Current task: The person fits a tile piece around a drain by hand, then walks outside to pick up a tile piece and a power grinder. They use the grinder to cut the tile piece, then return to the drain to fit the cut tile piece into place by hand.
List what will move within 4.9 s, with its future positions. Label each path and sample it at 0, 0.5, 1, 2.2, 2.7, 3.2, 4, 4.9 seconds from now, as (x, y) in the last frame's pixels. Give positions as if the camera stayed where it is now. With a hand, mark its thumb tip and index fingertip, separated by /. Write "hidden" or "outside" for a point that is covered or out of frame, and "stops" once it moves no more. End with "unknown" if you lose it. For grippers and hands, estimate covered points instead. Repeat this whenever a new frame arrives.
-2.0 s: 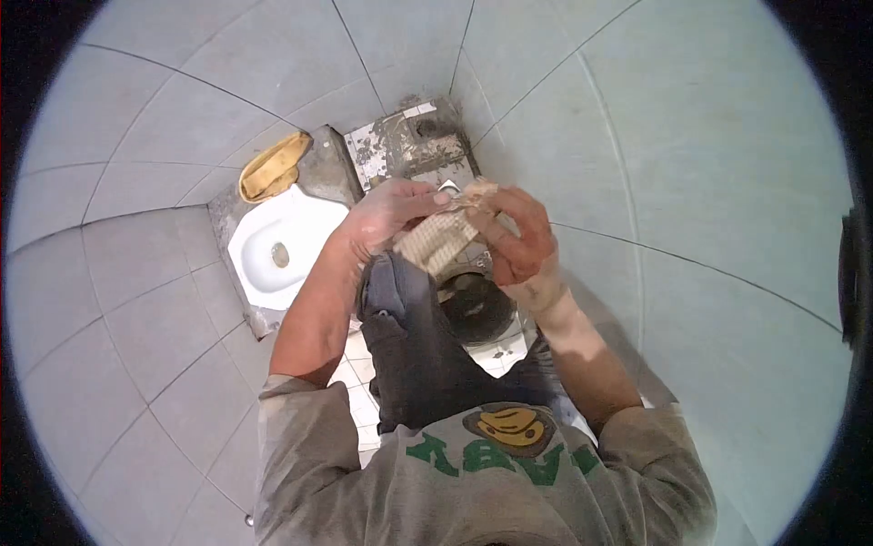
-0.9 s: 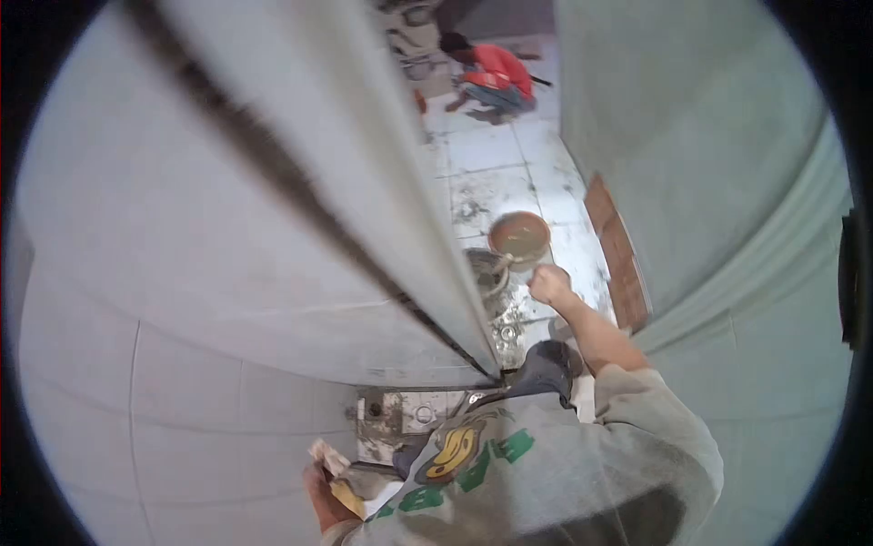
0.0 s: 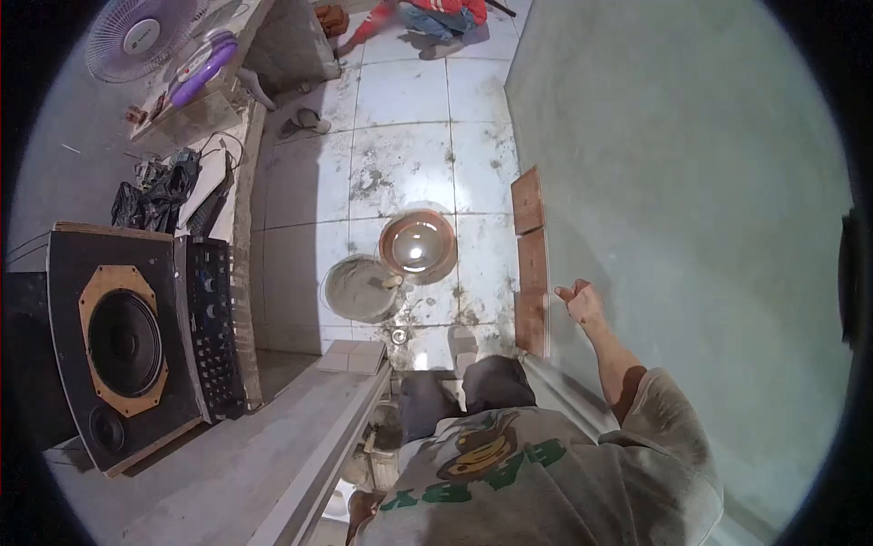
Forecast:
small rectangular tile piece: (322, 368) (385, 261) (455, 17) outside outside outside (691, 2) (744, 51)
left hand: (351, 446)/(346, 451) (374, 260)/(370, 270) (446, 9)/(444, 16) outside outside outside outside (744, 48)/(743, 49)
right hand: (560, 291)/(574, 297) (528, 116)/(530, 114) (489, 1)/outside outside outside (639, 18)/(635, 19) (707, 30)/(709, 34) (750, 67)/(750, 69)

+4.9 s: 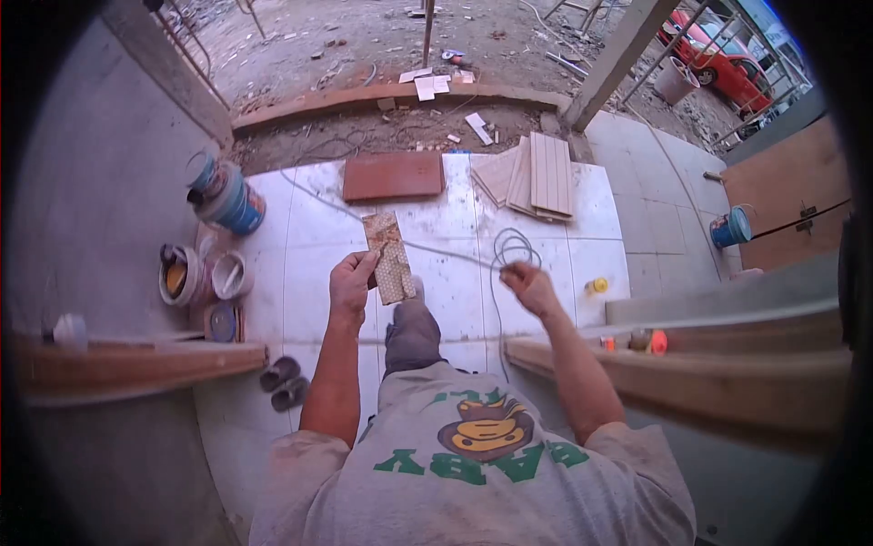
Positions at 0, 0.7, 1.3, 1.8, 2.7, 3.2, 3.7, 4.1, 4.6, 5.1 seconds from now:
small rectangular tile piece: (390, 258) (453, 39) (447, 14) (449, 11) (457, 85) stops
left hand: (373, 252)/(378, 255) (445, 33)/(447, 37) (443, 10)/(444, 12) (444, 11)/(445, 13) (458, 85)/(459, 86) (478, 62)/(471, 70) (485, 55)/(482, 57) (482, 54)/(479, 56) (489, 59)/(478, 64) (488, 59)/(479, 67)
right hand: (508, 281)/(511, 279) (586, 199)/(590, 192) (530, 27)/(532, 27) (535, 18)/(536, 19) (454, 62)/(456, 65) (466, 53)/(464, 56) (469, 50)/(467, 55) (470, 51)/(467, 57) stops

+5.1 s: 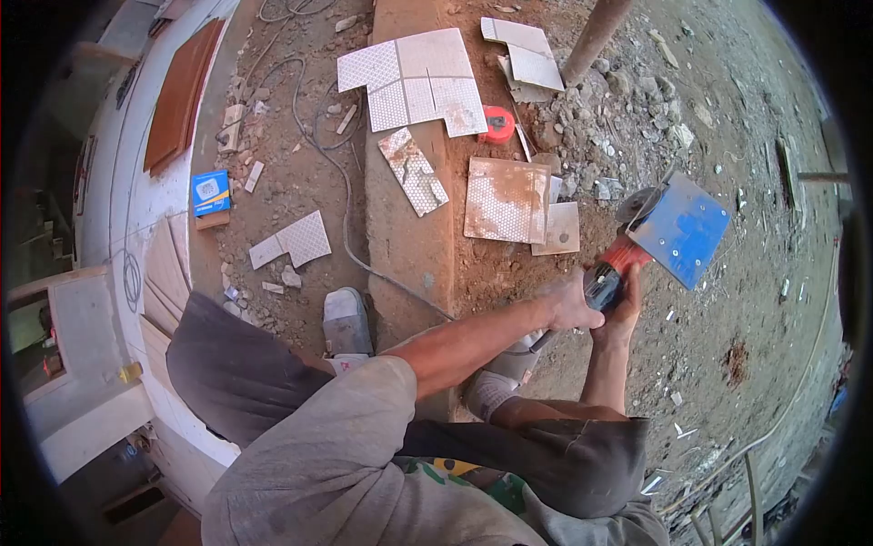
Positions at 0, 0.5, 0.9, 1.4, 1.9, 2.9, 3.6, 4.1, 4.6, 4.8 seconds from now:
small rectangular tile piece: (413, 172) (413, 172) (424, 188) (443, 190) (448, 191) (439, 189) stops
red angle grinder with blue guard: (632, 251) (627, 249) (629, 264) (608, 295) (524, 261) (502, 262) (497, 258) (498, 257) (492, 249) (494, 248)
left hand: (599, 324)/(577, 279) (460, 194)/(426, 153) (420, 210)/(397, 150) (445, 214)/(424, 161) (432, 196)/(417, 168) stops
right hand: (638, 265)/(610, 253) (612, 263)/(611, 254) (614, 290)/(619, 276) (597, 320)/(618, 282) (542, 299)/(554, 268) (526, 297)/(539, 272) (524, 292)/(539, 271) (523, 294)/(540, 267) (519, 288)/(534, 261) (519, 288)/(536, 260)

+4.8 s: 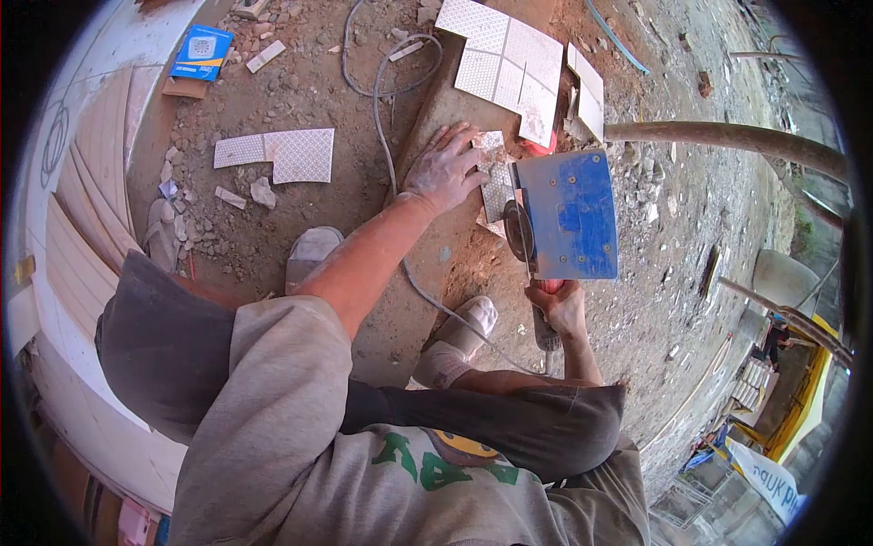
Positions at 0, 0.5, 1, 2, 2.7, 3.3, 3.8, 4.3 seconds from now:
red angle grinder with blue guard: (548, 259) (548, 254) (548, 250) (546, 247) (546, 242) (544, 243) (587, 267) (602, 282)
left hand: (484, 177)/(483, 154) (485, 178)/(482, 154) (484, 178)/(482, 154) (485, 179)/(481, 154) (485, 179)/(481, 155) (485, 179)/(480, 155) (485, 182)/(491, 162) (517, 210)/(499, 151)
right hand: (531, 292)/(545, 272) (532, 288)/(547, 265) (530, 285)/(549, 264) (530, 282)/(546, 263) (529, 276)/(544, 259) (528, 279)/(543, 259) (561, 293)/(573, 275) (581, 297)/(585, 286)

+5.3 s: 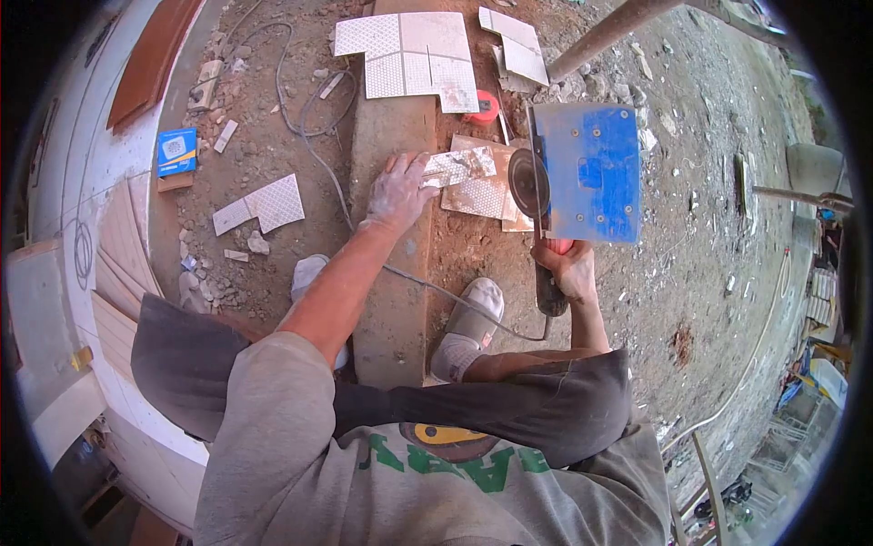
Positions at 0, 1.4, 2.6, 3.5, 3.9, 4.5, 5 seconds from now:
small rectangular tile piece: (454, 168) (429, 170) stops
red angle grinder with blue guard: (557, 222) (506, 212) (504, 208) stops
right hand: (537, 251)/(552, 230) (494, 249)/(517, 223) (493, 250)/(512, 226) stops

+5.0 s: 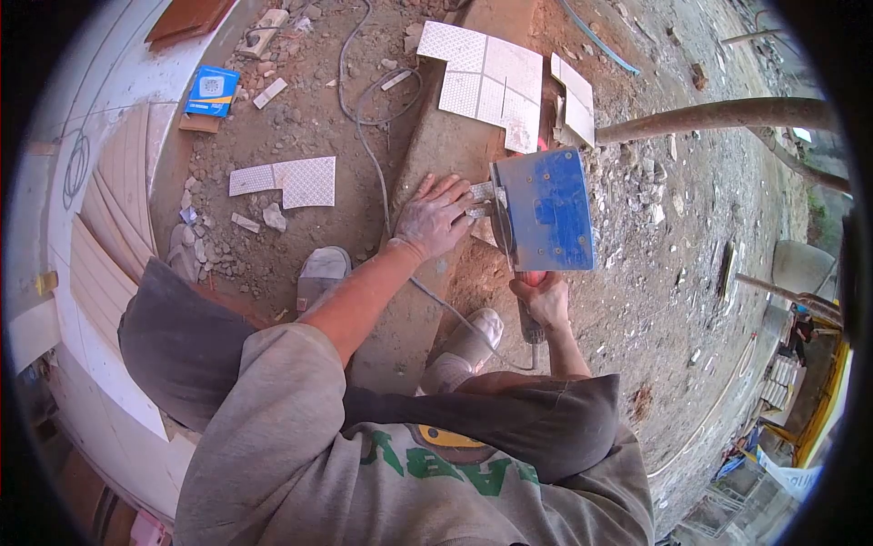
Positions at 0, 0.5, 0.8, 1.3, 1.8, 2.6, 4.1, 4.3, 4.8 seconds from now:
small rectangular tile piece: (480, 198) (504, 194) (511, 187) (481, 178) (479, 199) (497, 207) (486, 216) stops
red angle grinder with blue guard: (532, 251) (561, 270) (575, 272) (592, 284) (587, 282) (577, 282) (549, 263) stops
left hand: (469, 218)/(471, 196) (479, 203)/(470, 196) (487, 206)/(475, 191) (474, 213)/(459, 204) (462, 181)/(503, 173) (490, 237)/(474, 198) stops
right hand: (517, 284)/(536, 266) (538, 294)/(553, 277) (554, 294)/(566, 280) (571, 299)/(579, 290) (568, 297)/(575, 288) (557, 304)/(568, 289) (536, 294)/(548, 275) stops

